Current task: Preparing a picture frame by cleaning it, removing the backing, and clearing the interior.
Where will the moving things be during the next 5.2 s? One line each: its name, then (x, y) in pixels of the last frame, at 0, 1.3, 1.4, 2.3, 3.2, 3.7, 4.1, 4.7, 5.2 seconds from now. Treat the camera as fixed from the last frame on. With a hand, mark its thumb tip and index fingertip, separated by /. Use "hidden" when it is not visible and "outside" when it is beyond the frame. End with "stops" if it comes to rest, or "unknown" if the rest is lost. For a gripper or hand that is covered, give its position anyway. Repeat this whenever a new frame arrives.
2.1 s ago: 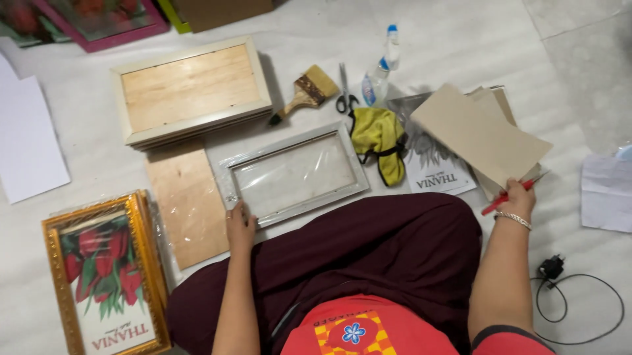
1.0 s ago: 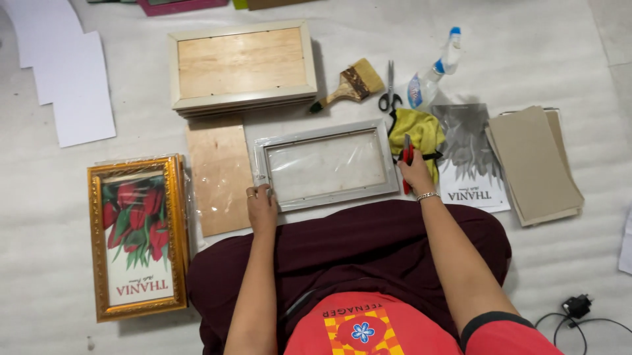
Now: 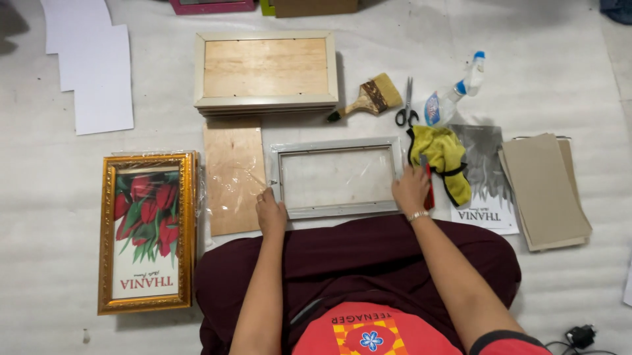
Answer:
wide wooden paintbrush: (369, 98) (397, 154) (396, 174) (405, 142) (404, 177) (396, 146) (389, 138) (367, 135) (330, 164)
red utility knife: (429, 182) (418, 193) stops
right hand: (394, 181)/(404, 170) (403, 147)/(409, 139) (395, 166)/(403, 160) (397, 141)/(404, 141) (390, 173)/(399, 170) (389, 152)/(390, 140) (383, 146)/(380, 140) (364, 147)/(359, 137) (330, 171)/(324, 164)

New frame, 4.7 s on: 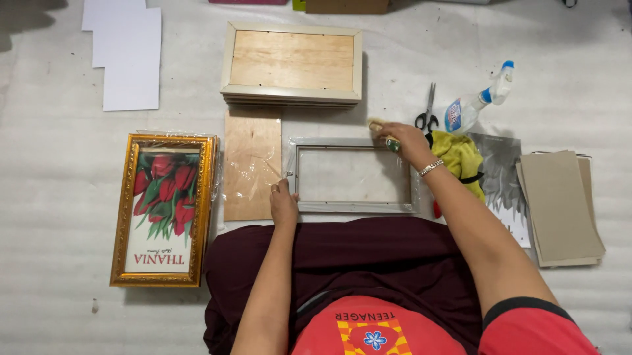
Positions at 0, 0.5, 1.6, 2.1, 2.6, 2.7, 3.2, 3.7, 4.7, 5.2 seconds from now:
wide wooden paintbrush: (383, 135) (342, 161) (318, 169) (311, 151) (384, 154) (404, 154) (319, 163) (369, 171) (331, 187) (429, 186)
right hand: (379, 146)/(375, 137) (343, 167)/(337, 160) (310, 175)/(310, 171) (298, 149)/(303, 143) (381, 151)/(382, 146) (403, 150)/(406, 146) (314, 161)/(316, 154) (368, 170)/(370, 161) (326, 191)/(327, 182) (430, 181)/(429, 175)

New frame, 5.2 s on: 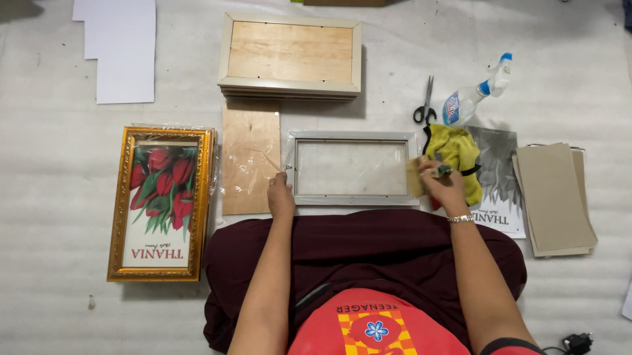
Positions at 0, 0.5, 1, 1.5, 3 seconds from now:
wide wooden paintbrush: (426, 175) (421, 160) (411, 123) (384, 126) (312, 163)
right hand: (427, 169)/(425, 164) (417, 169)/(418, 154) (403, 132)/(408, 121) (381, 136)/(382, 125) (305, 162)/(308, 155)

